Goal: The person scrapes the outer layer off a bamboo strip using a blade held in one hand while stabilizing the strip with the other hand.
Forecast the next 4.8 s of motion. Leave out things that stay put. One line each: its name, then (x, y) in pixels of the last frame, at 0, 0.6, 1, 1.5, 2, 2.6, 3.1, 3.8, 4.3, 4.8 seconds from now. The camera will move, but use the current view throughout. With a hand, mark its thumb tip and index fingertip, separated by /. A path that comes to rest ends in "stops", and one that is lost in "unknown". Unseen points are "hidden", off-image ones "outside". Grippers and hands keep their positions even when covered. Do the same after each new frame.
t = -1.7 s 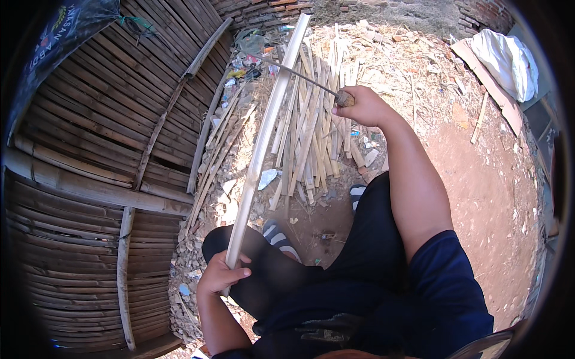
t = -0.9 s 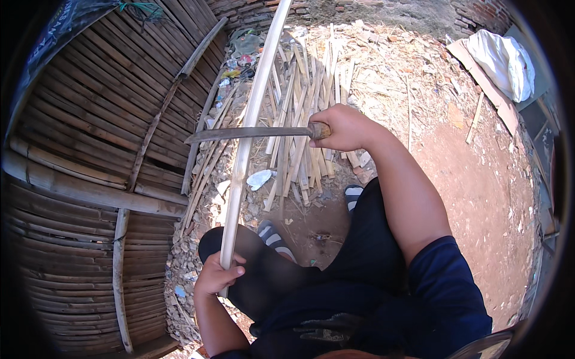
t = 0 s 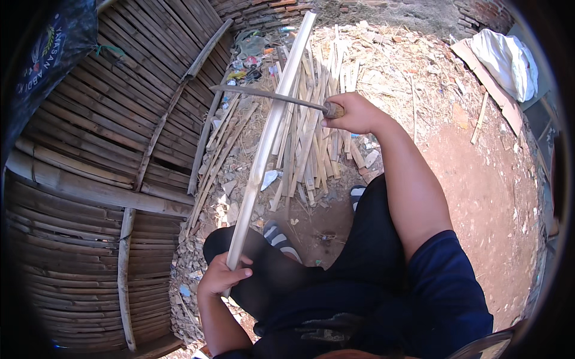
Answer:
wooden-handled machete: (280, 97) (295, 82) (261, 171) (263, 147) (275, 108) (276, 111) (301, 84) (286, 96) (294, 93) (296, 86)
right hand: (324, 126)/(325, 114) (327, 118)/(334, 109) (312, 164)/(307, 144) (313, 155)/(315, 138) (320, 136)/(321, 122) (321, 137)/(322, 117) (328, 118)/(335, 107) (327, 129)/(331, 117) (335, 125)/(338, 109) (332, 118)/(335, 101)

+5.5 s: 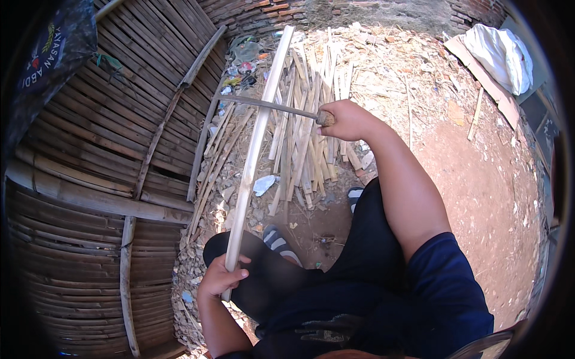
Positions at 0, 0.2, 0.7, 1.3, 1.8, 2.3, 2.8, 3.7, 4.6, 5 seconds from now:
long pale bamboo strip: (253, 154) (254, 152) (255, 152) (255, 152) (257, 153) (264, 157) (254, 153) (266, 158) stops
wooden-handled machete: (275, 106) (255, 174) (268, 129) (263, 142) (279, 97) (301, 73) (269, 124) (280, 120) (279, 104) (268, 161)
right hand: (321, 135)/(322, 119) (305, 169)/(305, 152) (317, 146)/(317, 130) (316, 155)/(312, 136) (322, 127)/(322, 112) (326, 111)/(334, 99) (320, 141)/(319, 123) (330, 138)/(328, 122) (325, 131)/(326, 116) (317, 164)/(316, 147)

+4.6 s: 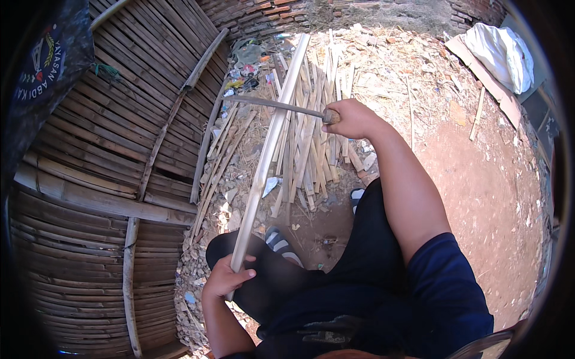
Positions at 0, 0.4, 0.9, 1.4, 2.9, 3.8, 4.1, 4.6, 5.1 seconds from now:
wooden-handled machete: (281, 106) (270, 163) (273, 126) (300, 89) (266, 170) (302, 86) (261, 168) (270, 149) (277, 118)
right hand: (326, 132)/(328, 117) (319, 166)/(318, 149) (322, 146)/(321, 128) (334, 122)/(339, 106) (317, 170)/(312, 152) (330, 120)/(333, 106) (313, 169)/(309, 149) (320, 159)/(317, 141) (322, 141)/(322, 126)

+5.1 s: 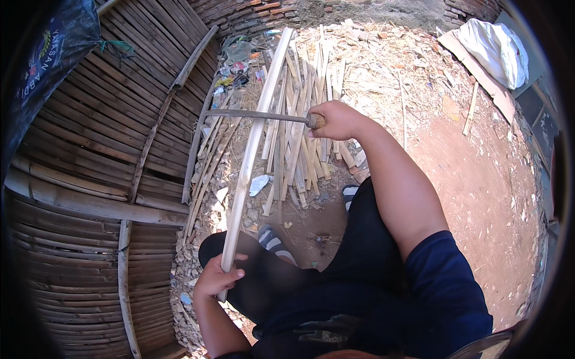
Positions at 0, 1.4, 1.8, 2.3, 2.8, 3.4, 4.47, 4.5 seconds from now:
long pale bamboo strip: (249, 157) (256, 154) (258, 152) (263, 157) (258, 157) (264, 159) stops
wooden-handled machete: (266, 115) (258, 163) (292, 84) (314, 66) (292, 82) (304, 75) (264, 149) (266, 129)
right hand: (312, 138)/(312, 122) (308, 155)/(306, 139) (328, 117)/(331, 101) (336, 104)/(342, 99) (322, 118)/(327, 110) (327, 114)/(332, 103) (316, 150)/(310, 131) (318, 146)/(313, 129)

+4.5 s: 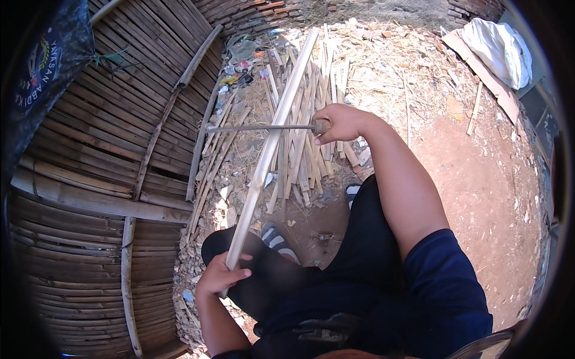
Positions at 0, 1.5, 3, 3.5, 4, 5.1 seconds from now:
long pale bamboo strip: (266, 156) (258, 155) (261, 152) (265, 175) (257, 173) (264, 175)
wooden-handled machete: (270, 127) (308, 70) (257, 169) (259, 141) (280, 103) (305, 79)
left hand: (251, 273)/(249, 259) (249, 270)/(247, 256) (247, 274)/(247, 257) (248, 308)/(253, 292) (249, 301)/(253, 285) (252, 299)/(254, 285)
right hand: (321, 145)/(316, 128) (331, 108)/(337, 96) (310, 163)/(304, 145) (311, 150)/(309, 132) (322, 130)/(324, 116) (332, 113)/(336, 99)

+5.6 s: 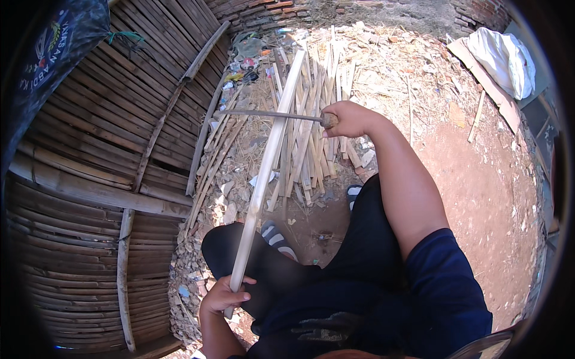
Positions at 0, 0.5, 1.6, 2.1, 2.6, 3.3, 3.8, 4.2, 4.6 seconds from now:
wooden-handled machete: (279, 115) (266, 176) (267, 165) (284, 109) (311, 82) (293, 106) (303, 86) (268, 181) (298, 93)
right hand: (326, 139)/(326, 124) (317, 169)/(308, 151) (317, 164)/(315, 148) (327, 138)/(325, 120) (337, 118)/(340, 107) (328, 136)/(328, 120) (330, 120)/(335, 106) (315, 172)/(311, 154) (330, 127)/(335, 112)

